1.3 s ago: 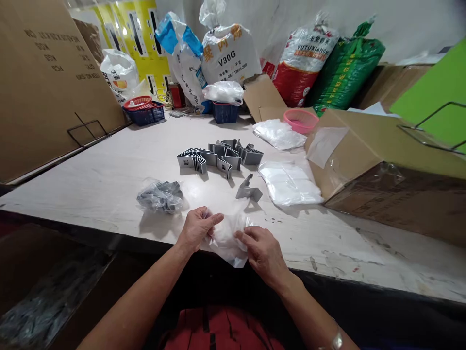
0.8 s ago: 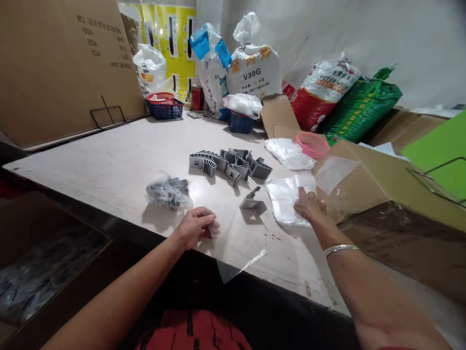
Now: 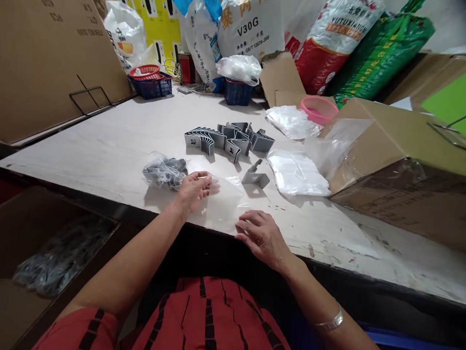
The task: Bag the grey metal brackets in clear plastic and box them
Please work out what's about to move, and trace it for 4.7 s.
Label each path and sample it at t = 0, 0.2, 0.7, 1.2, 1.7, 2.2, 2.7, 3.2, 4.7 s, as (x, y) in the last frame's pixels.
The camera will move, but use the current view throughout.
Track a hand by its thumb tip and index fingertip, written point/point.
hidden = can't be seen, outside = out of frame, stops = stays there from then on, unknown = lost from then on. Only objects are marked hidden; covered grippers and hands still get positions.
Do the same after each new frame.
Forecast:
clear plastic bag: (220, 197) (219, 203) (219, 202) (219, 200) (218, 199) (216, 199) (214, 197) (218, 198) (236, 202)
grey metal bracket: (255, 176) (255, 176) (255, 176) (255, 176) (255, 176) (255, 176) (255, 176) (255, 176) (240, 230)
left hand: (215, 177)/(209, 176) (211, 196)/(201, 189) (213, 209)/(201, 194) (214, 210)/(202, 196) (219, 216)/(206, 192) (218, 213)/(204, 192) (213, 210)/(202, 191) (195, 220)/(208, 209) (219, 208)/(222, 214)
right hand: (239, 234)/(237, 229) (229, 236)/(231, 224) (226, 231)/(229, 216) (223, 226)/(224, 215) (229, 207)/(226, 213) (218, 214)/(216, 218) (209, 219)/(213, 217) (220, 210)/(218, 210) (254, 212)/(251, 220)

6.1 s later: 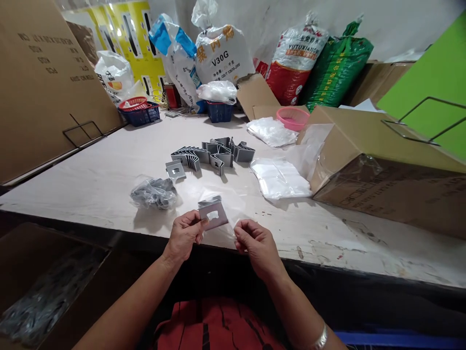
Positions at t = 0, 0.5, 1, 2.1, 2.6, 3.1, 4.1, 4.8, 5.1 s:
clear plastic bag: (217, 216) (225, 227) (226, 220) (200, 198) hidden hidden hidden hidden hidden
grey metal bracket: (213, 214) (225, 224) (226, 220) (197, 197) hidden hidden hidden hidden hidden
bundle of bagged grey brackets: (154, 193) (154, 193) (154, 193) (150, 195) (160, 196) (163, 197) (170, 198) stops
clear plastic bag: hidden hidden hidden hidden hidden hidden (257, 182) (256, 199) (237, 219)
left hand: (210, 221)/(202, 229) (220, 226)/(217, 229) (203, 207)/(202, 215) (148, 206)/(132, 200) (146, 194)/(147, 196) unknown
right hand: (235, 226)/(238, 232) (237, 224)/(232, 224) (244, 211)/(246, 219) (209, 200)/(201, 195) (167, 209)/(163, 199) (186, 209)/(184, 190) (249, 190)/(246, 193) (263, 194)/(271, 168) (263, 184)/(279, 166)

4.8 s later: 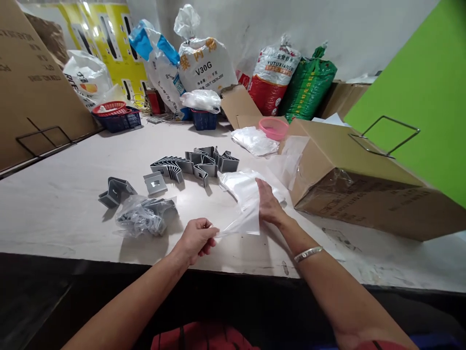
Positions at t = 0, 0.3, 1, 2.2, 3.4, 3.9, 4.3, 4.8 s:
clear plastic bag: (240, 216) (221, 239) (212, 236) (211, 222) (201, 238) (205, 239) (207, 237) (205, 231)
grey metal bracket: hidden hidden hidden hidden (199, 177) (218, 213) (222, 261) (210, 242)
left hand: (221, 229)/(211, 233) (200, 231)/(187, 241) (196, 229)/(186, 239) (205, 242)/(195, 224) (183, 244)/(188, 251) (191, 238)/(193, 244) (198, 240)/(201, 243) (207, 244)/(201, 249)
right hand: (247, 207)/(254, 180) (247, 196)/(262, 178) (242, 195)/(241, 192) (222, 225)/(221, 232) (200, 185)/(202, 180) (230, 206)/(226, 207) (228, 243)/(222, 248) (223, 236)/(226, 224)

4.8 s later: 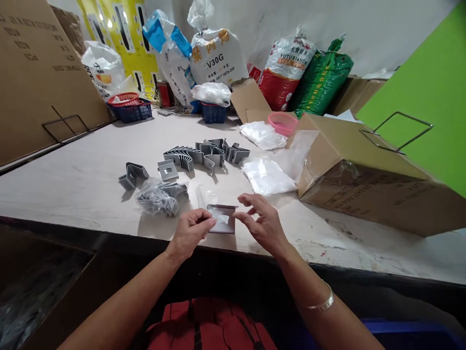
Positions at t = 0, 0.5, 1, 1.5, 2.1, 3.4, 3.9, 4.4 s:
clear plastic bag: (217, 209) (221, 209) (219, 208) (215, 204) (211, 204) (215, 224) (215, 224) (208, 225)
grey metal bracket: (221, 219) (220, 218) (218, 218) (217, 219) (211, 211) (216, 225) (215, 225) (208, 226)
left hand: (219, 220)/(213, 225) (213, 217)/(206, 221) (209, 218)/(203, 222) (209, 216)/(203, 221) (206, 212)/(199, 218) (214, 213)/(221, 220) (210, 225)/(216, 217) (207, 217)/(202, 216)
right hand: (234, 214)/(236, 204) (234, 216)/(241, 208) (235, 210)/(237, 215) (230, 212)/(235, 217) (226, 224)/(229, 227) (229, 222)/(233, 227) (220, 235)/(213, 227) (219, 217)/(216, 212)

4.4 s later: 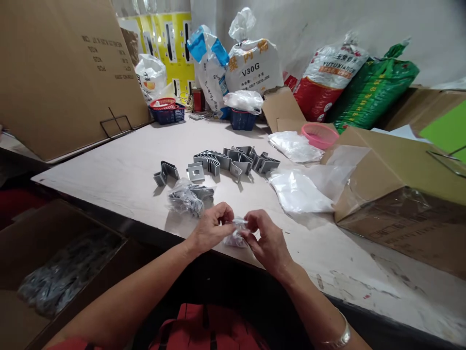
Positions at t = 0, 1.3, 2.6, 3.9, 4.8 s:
clear plastic bag: hidden hidden (267, 215) (263, 210) (256, 212)
left hand: (235, 225)/(231, 223) (194, 190)/(188, 185) (256, 210)/(249, 207) (262, 223)/(254, 215) (263, 226)/(253, 203)
right hand: (247, 227)/(245, 221) (196, 216)/(198, 196) (292, 228)/(287, 225) (275, 229)/(275, 223) (271, 213)/(268, 218)

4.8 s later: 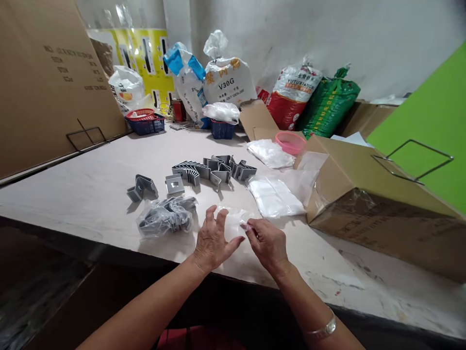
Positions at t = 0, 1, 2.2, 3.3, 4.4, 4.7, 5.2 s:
clear plastic bag: (233, 224) (232, 241) (248, 229) (248, 233) (233, 251) (228, 251) (191, 212)
grey metal bracket: hidden (220, 193) (264, 254) (243, 234) (233, 251) (228, 251) (191, 211)
left hand: (240, 237)/(229, 214) (221, 241)/(223, 241) (244, 242)/(244, 248) (235, 235)/(228, 241) (233, 241)/(230, 247) (236, 267)/(238, 257) (176, 215)/(176, 199)
right hand: (246, 224)/(245, 228) (226, 186)/(225, 189) (269, 243)/(263, 244) (260, 248)/(263, 253) (245, 248)/(237, 253) (237, 246)/(225, 237) (197, 218)/(195, 205)

